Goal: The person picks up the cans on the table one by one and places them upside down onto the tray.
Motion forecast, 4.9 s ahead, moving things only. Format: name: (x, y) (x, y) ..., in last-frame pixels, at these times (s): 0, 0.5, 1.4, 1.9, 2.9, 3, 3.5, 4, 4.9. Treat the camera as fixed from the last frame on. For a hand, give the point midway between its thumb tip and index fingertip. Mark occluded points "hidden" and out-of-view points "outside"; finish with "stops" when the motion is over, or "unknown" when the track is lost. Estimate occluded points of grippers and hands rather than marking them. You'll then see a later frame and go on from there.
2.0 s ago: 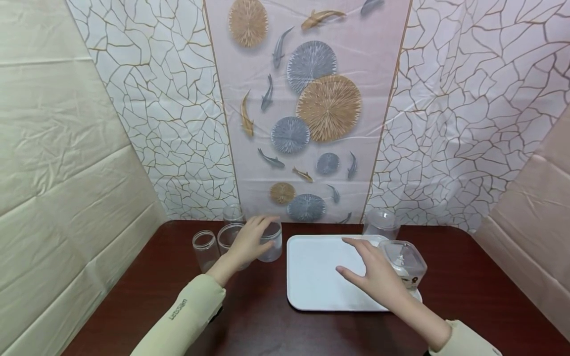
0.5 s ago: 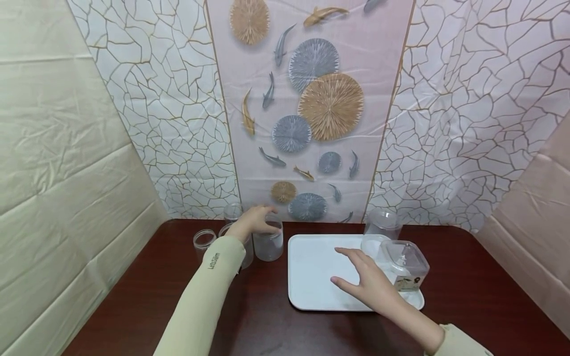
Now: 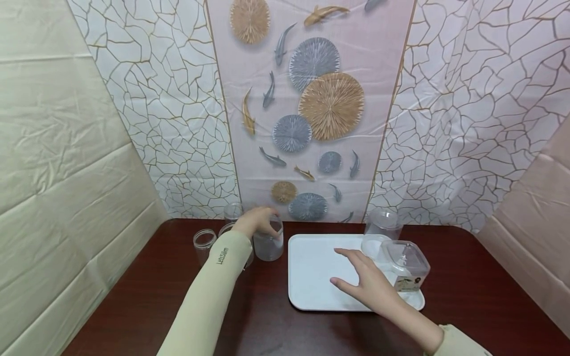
clear wide plastic jar: (269, 241) (269, 240) (269, 230) (277, 228) (283, 225) (285, 225) (286, 229) (290, 236) (295, 249)
left hand: (286, 226) (286, 227) (286, 218) (290, 217) (282, 214) (283, 215) (279, 219) (280, 225) (282, 238)
right hand: (338, 262) (337, 263) (335, 262) (334, 263) (338, 262) (339, 262) (341, 257) (345, 251) (346, 238)

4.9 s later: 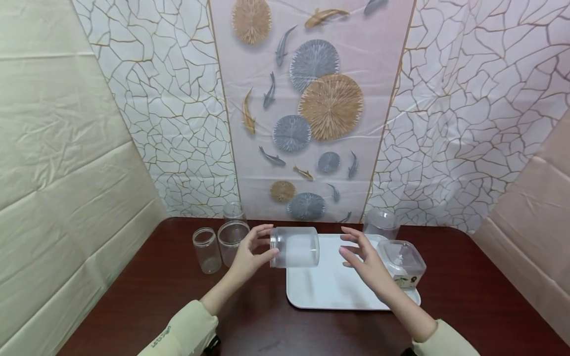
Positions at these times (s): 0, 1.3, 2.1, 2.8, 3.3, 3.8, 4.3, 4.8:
clear wide plastic jar: (294, 247) (311, 256) (310, 259) (308, 259) (309, 258) (317, 253) (323, 248) (328, 240)
left hand: (281, 237) (296, 246) (295, 247) (291, 248) (291, 248) (285, 253) (281, 254) (280, 257)
right hand: (344, 237) (338, 241) (334, 245) (332, 243) (332, 241) (336, 236) (340, 231) (338, 224)

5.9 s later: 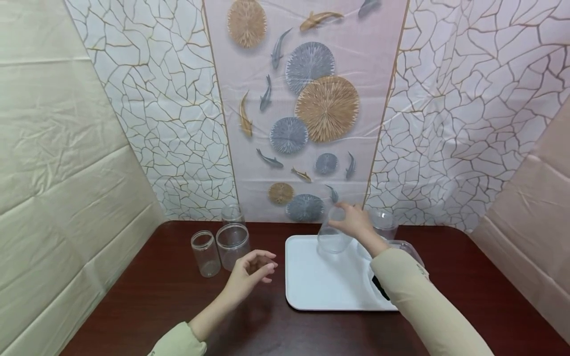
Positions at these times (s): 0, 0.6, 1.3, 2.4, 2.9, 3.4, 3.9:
right hand: (338, 212) (337, 214) (336, 223) (334, 223) (331, 223) (325, 223) (316, 230)

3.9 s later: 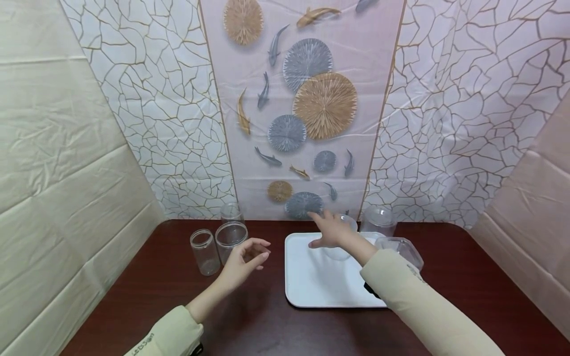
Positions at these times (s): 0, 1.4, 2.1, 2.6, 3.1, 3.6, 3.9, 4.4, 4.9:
left hand: (275, 249) (270, 205) (258, 201) (259, 220) (254, 225) (254, 232) (252, 235) (252, 236) (258, 239)
right hand: (314, 228) (326, 254) (328, 258) (327, 260) stops

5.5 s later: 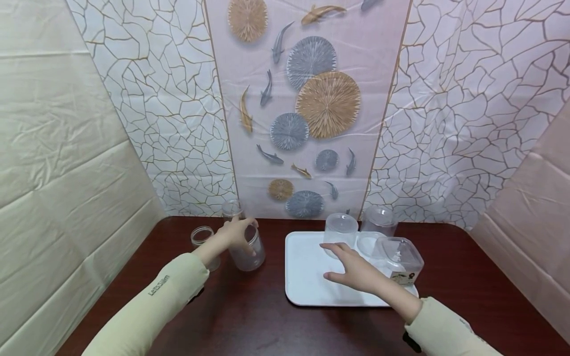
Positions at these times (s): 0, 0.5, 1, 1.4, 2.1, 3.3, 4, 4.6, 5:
clear wide plastic jar: (246, 247) (250, 247) (255, 241) (261, 233) (270, 233) (292, 251) (296, 252) (301, 257) (304, 258)
left hand: (263, 239) (263, 236) (262, 227) (262, 220) (269, 222) (287, 243) (290, 246) (295, 248) (298, 249)
right hand: (327, 259) (332, 250) (335, 243) (340, 234) (342, 232) (328, 238) (323, 242) (324, 242) (322, 247)

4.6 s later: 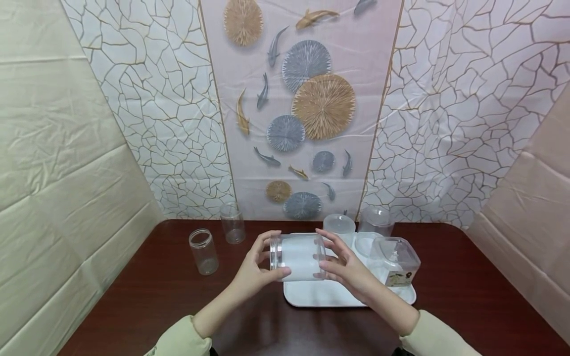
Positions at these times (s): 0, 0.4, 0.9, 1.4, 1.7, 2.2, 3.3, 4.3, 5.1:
clear wide plastic jar: (298, 257) (301, 259) (302, 255) (304, 254) (306, 253) (311, 255) (324, 257) (340, 264) (345, 270)
left hand: (292, 249) (295, 250) (290, 246) (285, 246) (282, 247) (275, 246) (254, 246) (248, 250) (247, 252)
right hand: (321, 243) (319, 247) (321, 244) (324, 240) (326, 239) (329, 239) (329, 243) (337, 249) (340, 256)

